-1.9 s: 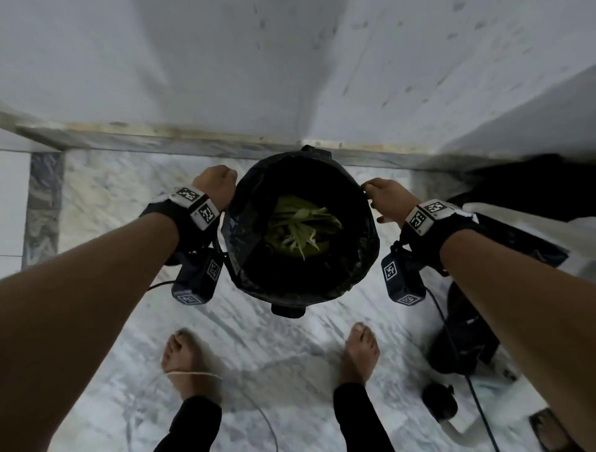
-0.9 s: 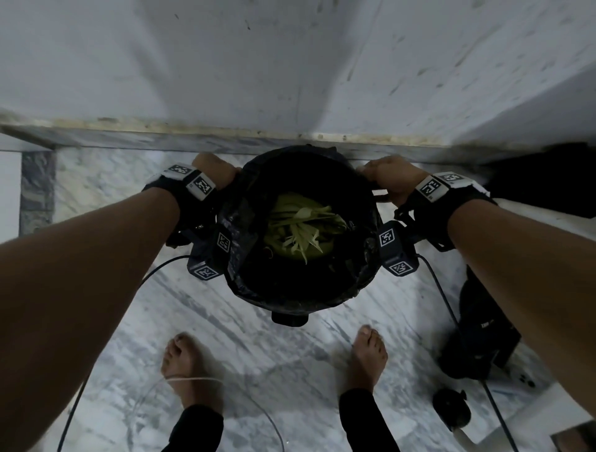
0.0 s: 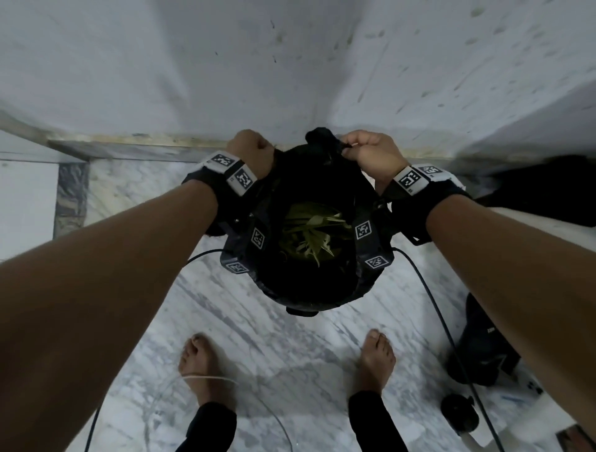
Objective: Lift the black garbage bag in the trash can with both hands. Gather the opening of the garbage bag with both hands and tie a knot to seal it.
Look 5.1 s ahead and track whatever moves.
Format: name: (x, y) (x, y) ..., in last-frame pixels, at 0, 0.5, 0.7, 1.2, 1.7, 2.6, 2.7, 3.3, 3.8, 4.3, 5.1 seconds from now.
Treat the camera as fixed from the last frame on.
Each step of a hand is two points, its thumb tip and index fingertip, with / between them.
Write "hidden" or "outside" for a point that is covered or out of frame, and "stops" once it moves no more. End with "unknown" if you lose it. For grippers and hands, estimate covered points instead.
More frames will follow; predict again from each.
black garbage bag: (309, 224) (309, 234) (311, 233) (310, 241) (312, 223) (327, 230) (323, 235) (309, 248) (314, 247) (313, 246) (325, 241)
left hand: (267, 148)/(267, 159) (234, 232)/(209, 219) (251, 285)/(250, 279) (269, 293)/(266, 304) (234, 230)/(210, 240) (213, 178)/(227, 181) (230, 194)/(252, 191) (299, 230)/(292, 227) (308, 234)/(298, 221) (294, 227)/(290, 219) (242, 221)/(243, 224)
right hand: (346, 157)/(338, 149) (391, 235)/(391, 232) (376, 274)/(380, 275) (369, 300)/(370, 303) (406, 224)/(408, 233) (444, 174)/(453, 177) (412, 180)/(414, 184) (307, 242)/(316, 227) (347, 251)/(317, 229) (331, 225)/(330, 210) (393, 235)/(393, 228)

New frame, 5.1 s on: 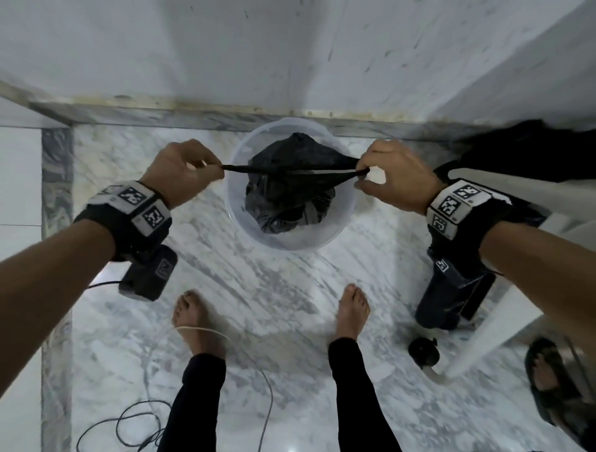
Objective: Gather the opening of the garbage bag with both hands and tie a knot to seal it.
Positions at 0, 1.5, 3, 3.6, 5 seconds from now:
black garbage bag: (294, 184) (291, 191) (287, 194) (285, 196) (296, 195)
left hand: (222, 168)/(223, 173) (225, 176)/(239, 148) (287, 157)/(289, 156) (280, 151)/(290, 148) (250, 198)/(244, 187)
right hand: (357, 183)/(357, 178) (347, 170)/(340, 151) (294, 177)/(291, 146) (286, 173)/(283, 142) (356, 192)/(361, 192)

